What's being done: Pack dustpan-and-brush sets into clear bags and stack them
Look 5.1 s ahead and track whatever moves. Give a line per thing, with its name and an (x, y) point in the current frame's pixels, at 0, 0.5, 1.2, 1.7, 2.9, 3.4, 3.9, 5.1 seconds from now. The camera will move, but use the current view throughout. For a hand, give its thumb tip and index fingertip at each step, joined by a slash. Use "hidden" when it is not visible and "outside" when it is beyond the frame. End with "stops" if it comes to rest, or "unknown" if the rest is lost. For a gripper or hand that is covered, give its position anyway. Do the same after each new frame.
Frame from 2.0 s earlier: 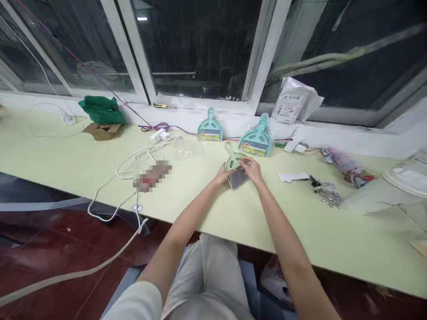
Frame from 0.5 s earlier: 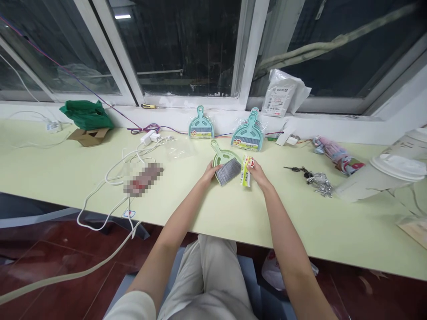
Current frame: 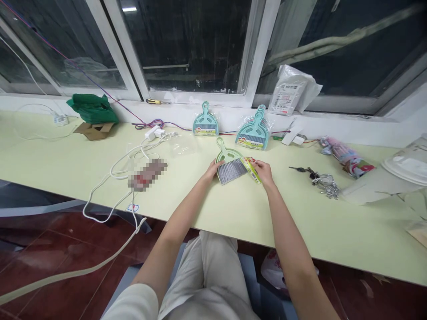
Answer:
green dustpan-and-brush set: (230, 164) (234, 164) (228, 159) (232, 157) (221, 166) (222, 164) (227, 156) (238, 154)
printed label card: (252, 171) (234, 178) (236, 163) (240, 163) (228, 170) (230, 167) (236, 162) (248, 158)
clear plastic bag: (183, 146) (183, 146) (183, 146) (183, 149) (203, 150) (202, 146) (211, 144) (236, 152)
left hand: (227, 161)/(225, 158) (233, 170)/(233, 166) (229, 163)/(224, 156) (202, 154)/(197, 148) (208, 158)/(210, 158) (211, 156)/(212, 157) (212, 151)/(208, 149) (231, 162)/(219, 152)
right hand: (250, 162)/(251, 166) (230, 175)/(231, 171) (235, 164)/(237, 163) (239, 164)/(244, 163) (229, 170)/(233, 167) (230, 168)/(233, 163) (236, 164)/(239, 161) (242, 165)/(245, 160)

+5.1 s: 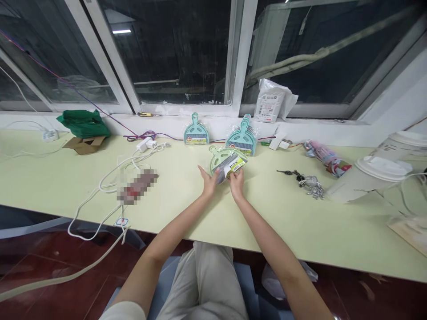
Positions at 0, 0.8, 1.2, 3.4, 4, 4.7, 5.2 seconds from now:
green dustpan-and-brush set: (226, 162) (229, 160) (234, 158) (213, 170) (217, 168) (195, 141) (193, 133)
printed label card: (234, 165) (236, 164) (236, 165) (213, 174) (219, 174) (196, 149) (193, 141)
clear plastic bag: (222, 160) (226, 159) (232, 160) (212, 172) (217, 169) (195, 142) (193, 134)
left hand: (219, 169)/(209, 160) (228, 173)/(234, 167) (221, 164)/(210, 156) unknown
right hand: (230, 172)/(234, 167) (231, 171)/(237, 168) (236, 168)/(242, 166) (232, 173)/(233, 176) (233, 174)/(238, 168) (209, 150)/(208, 146) (203, 140)/(205, 131)

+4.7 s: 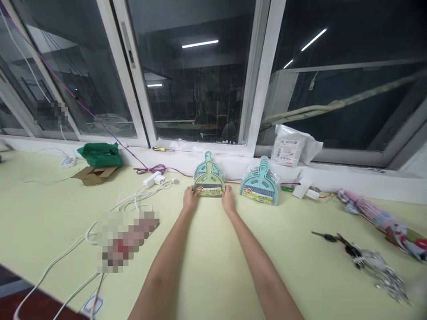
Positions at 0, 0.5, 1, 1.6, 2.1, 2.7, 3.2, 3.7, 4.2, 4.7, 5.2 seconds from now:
green dustpan-and-brush set: (209, 181) (206, 171) stops
printed label card: (209, 190) (205, 179) stops
clear plastic bag: (209, 183) (206, 172) stops
light blue dustpan: (260, 187) (260, 187) (261, 183) (261, 190) (242, 219) (220, 200) (211, 198) (214, 201) (228, 203) (237, 211) (237, 211)
light blue hand brush: (260, 188) (260, 188) (261, 185) (261, 192) (242, 222) (221, 200) (212, 199) (215, 202) (229, 204) (239, 212) (239, 212)
printed label card: (258, 196) (258, 196) (261, 196) (261, 203) (244, 234) (233, 215) (223, 210) (227, 213) (240, 223) (255, 238) (351, 264)
clear plastic bag: (259, 188) (259, 188) (261, 185) (261, 195) (242, 225) (224, 205) (215, 202) (218, 205) (232, 210) (242, 219) (244, 218)
left hand: (199, 191)/(197, 190) (199, 177)/(193, 170) (192, 179)/(185, 174) (209, 200)/(207, 194) (236, 224)/(233, 217) (215, 207)/(208, 199) (206, 203)/(200, 196) (210, 205)/(203, 197) (221, 208)/(212, 198) (230, 218)/(220, 203) (232, 218)/(221, 203)
right hand: (223, 193)/(222, 188) (217, 179)/(220, 169) (249, 183)/(254, 179) (284, 198)/(282, 194) (265, 233)/(263, 233) (271, 223)/(267, 215) (264, 195)/(258, 192) (261, 194)/(260, 186) (253, 210)/(249, 220) (268, 230)/(273, 231) (295, 224)/(292, 225)

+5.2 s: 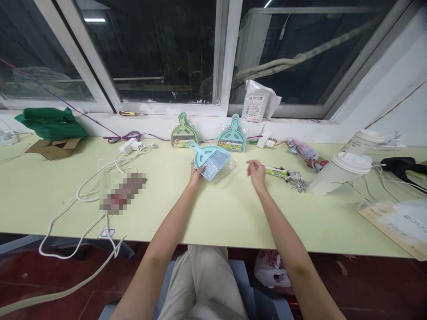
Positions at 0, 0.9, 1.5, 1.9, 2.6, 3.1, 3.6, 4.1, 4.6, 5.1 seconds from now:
light blue dustpan: (211, 161) (226, 171) (233, 166) (227, 167) (230, 182) (204, 172) (203, 174) (232, 180) (229, 177) (224, 176)
light blue hand brush: (212, 162) (226, 173) (233, 168) (228, 169) (236, 177) (249, 174) (239, 182) (226, 183) (227, 180) (221, 180)
clear plastic bag: (216, 164) (222, 173) (152, 151) (149, 155) stops
left hand: (206, 164)/(197, 157) (206, 167)/(207, 168) (171, 149)/(167, 148) (219, 162)/(218, 157) (231, 167)/(235, 161) (190, 170)/(189, 163) (188, 167)/(186, 168) (215, 177)/(214, 180) (210, 171)/(215, 168) (208, 169)/(207, 160)
right hand: (250, 161)/(248, 163) (237, 172)/(240, 173) (243, 168)/(245, 171) (243, 166)/(248, 159) (235, 167)/(238, 170) (246, 165)/(248, 169) (238, 174)/(242, 171) (220, 173)/(222, 174) (220, 172)/(222, 172) (217, 171)/(218, 169)

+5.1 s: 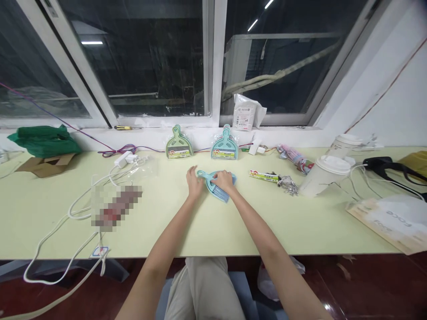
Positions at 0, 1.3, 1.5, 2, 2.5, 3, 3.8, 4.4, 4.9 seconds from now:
light blue dustpan: (219, 184) (203, 177) (201, 175) (207, 176) (208, 174) (209, 176) (211, 180) (206, 180) (205, 173)
light blue hand brush: (217, 188) (204, 178) (202, 176) (207, 176) (208, 174) (209, 176) (211, 180) (206, 180) (205, 173)
printed label card: (264, 176) (220, 170) (206, 180) (212, 182) (213, 180) (213, 182) (216, 182) (211, 183) (212, 178)
clear plastic bag: (143, 166) (143, 166) (143, 166) (143, 166) (146, 169) (174, 177) (172, 178) (184, 170) (190, 165)
left hand: (203, 178)/(202, 169) (198, 175)/(199, 174) (202, 177)/(200, 173) (205, 180)/(203, 174) (158, 175)/(154, 170) (185, 184)/(184, 180) (181, 184)/(184, 181) (191, 183)/(197, 175) (190, 172)/(188, 170)
right hand: (212, 179)/(213, 177) (222, 173)/(222, 168) (207, 185)/(207, 177) (211, 180)/(215, 177) (213, 180)/(217, 177) (214, 181)/(217, 178) (218, 181)/(220, 177) (211, 182)/(214, 179) (212, 178)/(215, 176)

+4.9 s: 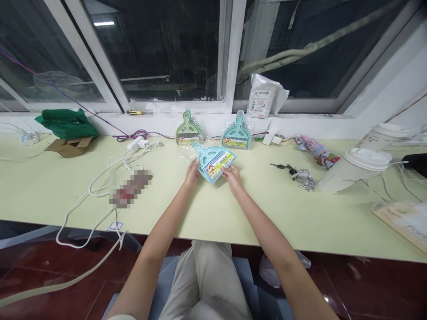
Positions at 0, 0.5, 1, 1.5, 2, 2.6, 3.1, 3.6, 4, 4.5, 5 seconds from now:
light blue dustpan: (213, 162) (219, 159) (218, 159) (208, 165) (212, 167) (204, 155) (185, 134) stops
light blue hand brush: (213, 162) (218, 159) (218, 159) (208, 165) (212, 167) (204, 157) (185, 136) stops
printed label card: (220, 166) (223, 165) (222, 167) (209, 169) (214, 174) (204, 164) (186, 141) stops
clear plastic bag: (198, 153) (215, 158) (216, 159) (208, 167) (212, 170) (204, 157) (185, 135) stops
bagged teal dustpan-and-brush set: (237, 134) (237, 134) (237, 134) (237, 134) (237, 134) (237, 134) (237, 134) (237, 134) (235, 135) (225, 147) (216, 165)
left hand: (198, 160)/(196, 158) (217, 170)/(217, 165) (214, 168)/(213, 164) (200, 171)/(203, 167) (208, 176)/(208, 170) (192, 163)/(191, 158) (177, 144)/(173, 137) (180, 141)/(172, 135) (174, 142)/(168, 137) (198, 149)/(197, 146) (209, 163)/(208, 161)
right hand: (220, 167)/(223, 165) (224, 166)/(228, 164) (221, 166)/(226, 165) (227, 176)/(223, 163) (227, 170)/(228, 166) (215, 163)/(219, 157) (195, 142)/(197, 132) (199, 138)/(202, 128) (246, 139)/(249, 140) (241, 143)/(241, 144) (223, 173)/(223, 180)

